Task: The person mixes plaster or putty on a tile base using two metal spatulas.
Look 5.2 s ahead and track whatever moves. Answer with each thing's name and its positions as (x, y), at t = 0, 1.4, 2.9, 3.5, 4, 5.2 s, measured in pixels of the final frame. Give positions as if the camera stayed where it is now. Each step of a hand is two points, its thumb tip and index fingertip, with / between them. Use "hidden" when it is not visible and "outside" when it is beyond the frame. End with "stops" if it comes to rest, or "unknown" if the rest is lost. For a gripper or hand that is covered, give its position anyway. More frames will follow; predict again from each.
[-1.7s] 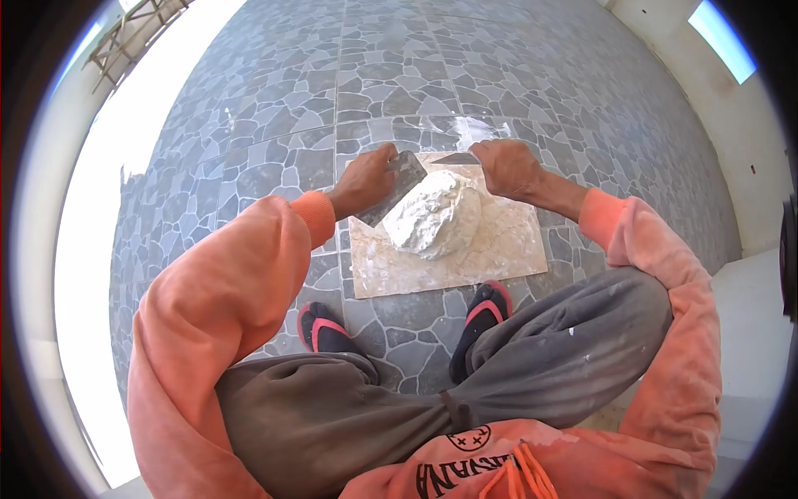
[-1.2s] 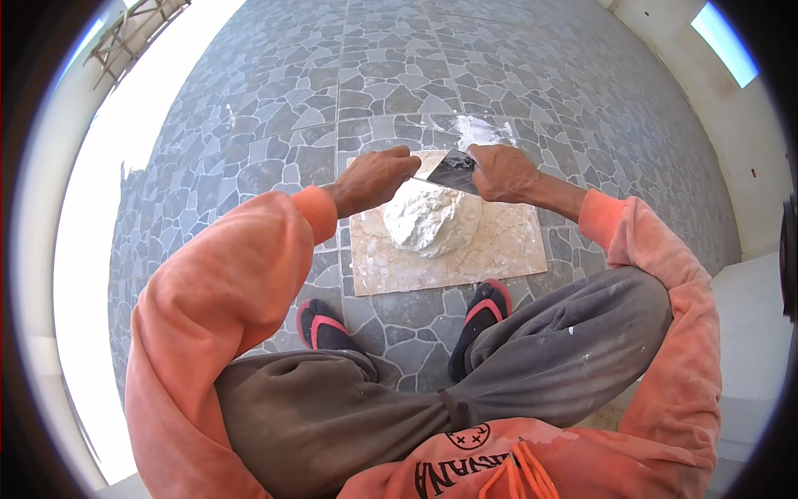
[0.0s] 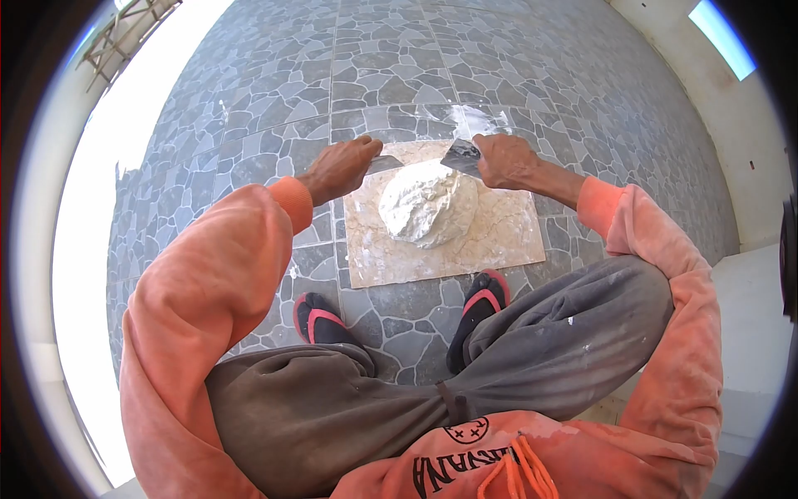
wide rectangular metal spatula: (383, 163) (378, 162) (377, 161) (377, 161) (378, 161) (359, 241)
dark tapered metal spatula: (463, 157) (461, 159) (460, 158) (460, 157) (459, 157) (523, 199)
left hand: (370, 159)/(372, 155) (364, 159)/(366, 153) (362, 159)/(365, 153) (363, 158)/(366, 153) (363, 158)/(366, 152) (341, 224)/(349, 225)
right hand: (485, 162)/(486, 149) (484, 164)/(484, 148) (482, 162)/(483, 147) (482, 161)/(483, 147) (482, 162)/(482, 147) (533, 190)/(536, 199)

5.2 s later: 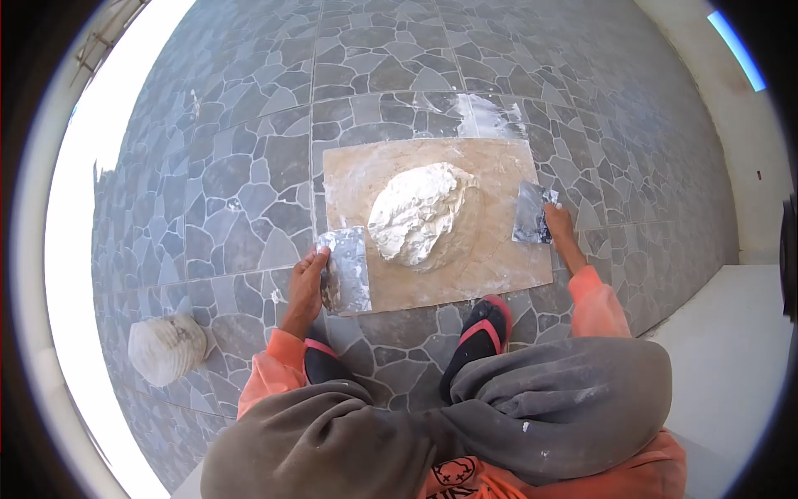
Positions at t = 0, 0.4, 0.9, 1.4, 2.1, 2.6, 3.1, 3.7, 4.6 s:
beige tile with a mound of white putty: (436, 225) (436, 225) (436, 225) (436, 225) (436, 225) (436, 225) (427, 225) (408, 198) (284, 127)
wide rectangular metal spatula: (345, 269) (359, 275) (355, 266) (348, 266) (327, 259) (334, 248) (336, 245) (213, 229) (137, 394)
dark tapered metal spatula: (534, 212) (535, 211) (536, 206) (535, 203) (539, 206) (535, 202) (532, 201) (591, 174) (473, 20)
left hand: (323, 251)/(333, 249) (338, 253)/(348, 253) (336, 246)/(341, 246) (328, 245)/(335, 244) (307, 239)/(319, 238) (313, 241)/(321, 238) (323, 235)/(327, 239) (187, 214)/(190, 232) (96, 399)/(110, 384)
right hand: (547, 204)/(548, 212) (552, 203)/(552, 208) (551, 199)/(551, 207) (549, 196)/(547, 201) (551, 198)/(546, 203) (546, 196)/(540, 199) (545, 195)/(538, 196) (610, 162)/(597, 163) (500, 1)/(493, 18)

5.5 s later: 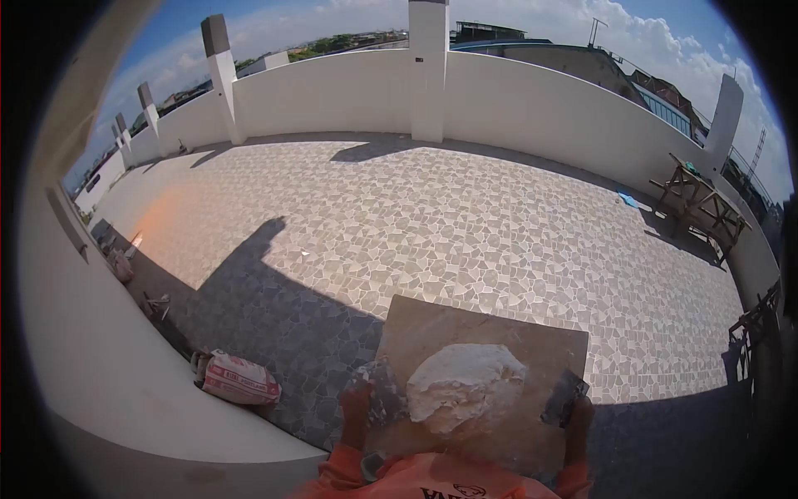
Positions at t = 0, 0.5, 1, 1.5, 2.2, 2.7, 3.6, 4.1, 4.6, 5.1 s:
beige tile with a mound of white putty: (476, 389) (421, 268) (351, 208) (295, 173) (231, 171) (195, 177) (127, 222) (94, 234) (86, 252) (84, 257)
wide rectangular metal spatula: (379, 394) (352, 304) (313, 251) (262, 209) (217, 206) (182, 203) (123, 238) (87, 253) (82, 271) (79, 281)
dark tapered metal spatula: (564, 399) (496, 261) (395, 187) (334, 155) (252, 150) (215, 158) (137, 210) (101, 226) (91, 245) (88, 246)
left hand: (371, 383)/(369, 389) (340, 295)/(340, 309) (306, 248)/(307, 256) (255, 206)/(258, 213) (211, 206)/(215, 210) (178, 203)/(179, 208) (120, 240)/(120, 242) (85, 252)/(85, 255) (79, 270)/(79, 275) (76, 280)/(78, 284)
right hand: (575, 400)/(570, 403) (504, 256)/(503, 259) (401, 180)/(401, 182) (339, 151)/(339, 153) (254, 147)/(254, 148) (216, 154)/(217, 156) (137, 208)/(137, 208) (102, 223)/(103, 224) (91, 241)/(93, 243) (89, 242)/(91, 244)

